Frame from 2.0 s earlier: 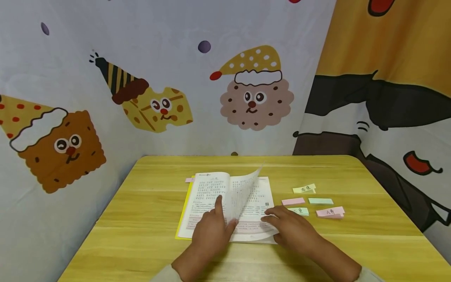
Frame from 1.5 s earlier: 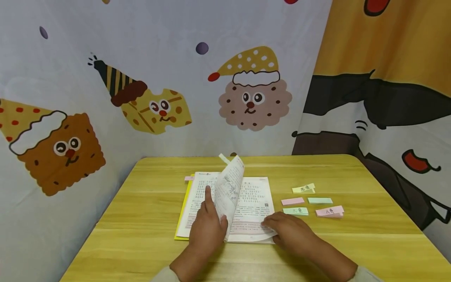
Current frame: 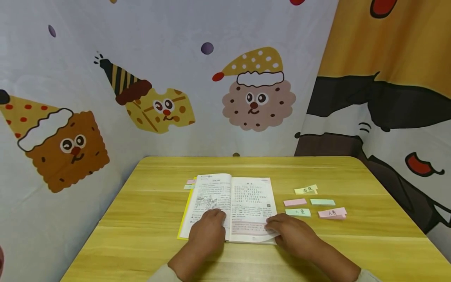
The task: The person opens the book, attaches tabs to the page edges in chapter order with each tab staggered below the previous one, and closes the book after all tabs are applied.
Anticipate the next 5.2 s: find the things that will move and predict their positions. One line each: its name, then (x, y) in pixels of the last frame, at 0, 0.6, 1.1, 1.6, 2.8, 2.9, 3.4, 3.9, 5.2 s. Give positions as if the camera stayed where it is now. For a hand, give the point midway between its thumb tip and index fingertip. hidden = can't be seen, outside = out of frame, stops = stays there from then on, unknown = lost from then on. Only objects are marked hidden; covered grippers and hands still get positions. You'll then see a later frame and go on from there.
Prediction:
left hand: (223, 223) (230, 227) (235, 232) (236, 232) (225, 204) (223, 203) (219, 204) (228, 228) (238, 232)
right hand: (274, 233) (274, 234) (273, 231) (267, 220) (265, 236) (265, 237) (265, 237) (265, 238) (267, 231)

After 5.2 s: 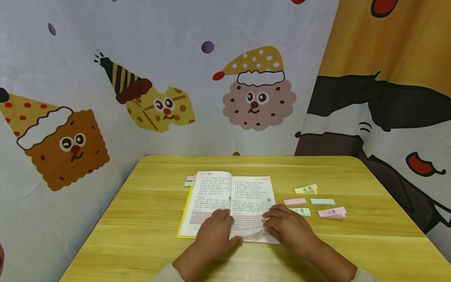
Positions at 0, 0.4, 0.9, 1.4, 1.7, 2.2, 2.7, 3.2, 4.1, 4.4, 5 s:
left hand: (237, 232) (235, 225) (231, 209) (223, 204) (226, 211) (230, 226) (229, 226) (237, 229) (233, 217) (228, 208) (219, 204)
right hand: (267, 230) (267, 212) (269, 232) (268, 233) unknown

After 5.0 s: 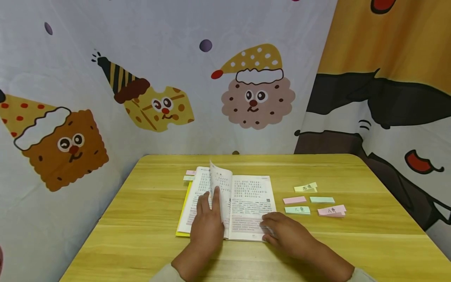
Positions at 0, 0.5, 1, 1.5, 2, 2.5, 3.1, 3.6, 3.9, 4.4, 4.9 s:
left hand: (219, 203) (222, 204) (230, 221) (238, 227) (239, 228) (231, 206) (227, 205) (235, 227) (231, 228) (240, 233) (241, 235)
right hand: (264, 232) (263, 233) (264, 235) (267, 233) (266, 222) (265, 223) (263, 238) (263, 238) (263, 238) (265, 235) (265, 228)

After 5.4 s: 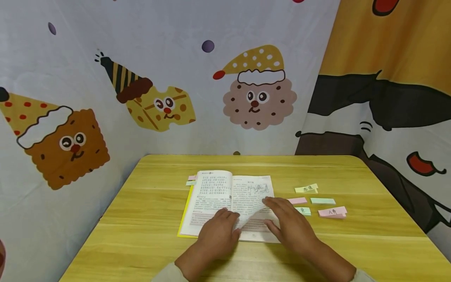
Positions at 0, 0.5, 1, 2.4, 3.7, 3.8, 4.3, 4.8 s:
green sticky tab with handwriting: (302, 211) (302, 211) (302, 211) (302, 211) (302, 211) (302, 211) (293, 209) (294, 208)
left hand: (240, 225) (229, 205) (224, 205) (230, 224) (237, 227) unknown
right hand: (264, 213) (264, 224) (264, 231) (264, 234) (287, 211) (289, 211) (294, 209) (295, 210)

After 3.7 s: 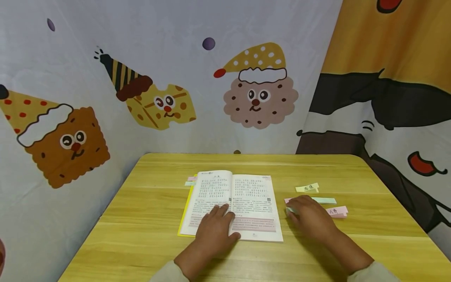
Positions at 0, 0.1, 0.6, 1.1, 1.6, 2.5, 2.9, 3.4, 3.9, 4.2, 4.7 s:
green sticky tab with handwriting: (292, 210) (292, 210) (294, 210) (295, 209) (295, 209) (285, 201) (279, 196) (276, 190) stops
right hand: (288, 211) (290, 210) (295, 209) (296, 209) (296, 212) (284, 202) (278, 197) (274, 192) stops

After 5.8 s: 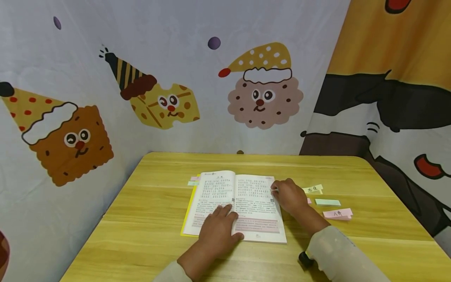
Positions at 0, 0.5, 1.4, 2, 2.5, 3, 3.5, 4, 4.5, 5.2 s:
green sticky tab with handwriting: (278, 192) (278, 193) (282, 193) (282, 193) (282, 193) (282, 193) (281, 181) (250, 172) (222, 163) (207, 181)
right hand: (274, 192) (272, 194) (274, 234) (276, 238) (277, 236) (273, 223) (265, 220) (271, 214) (269, 225) (268, 228)

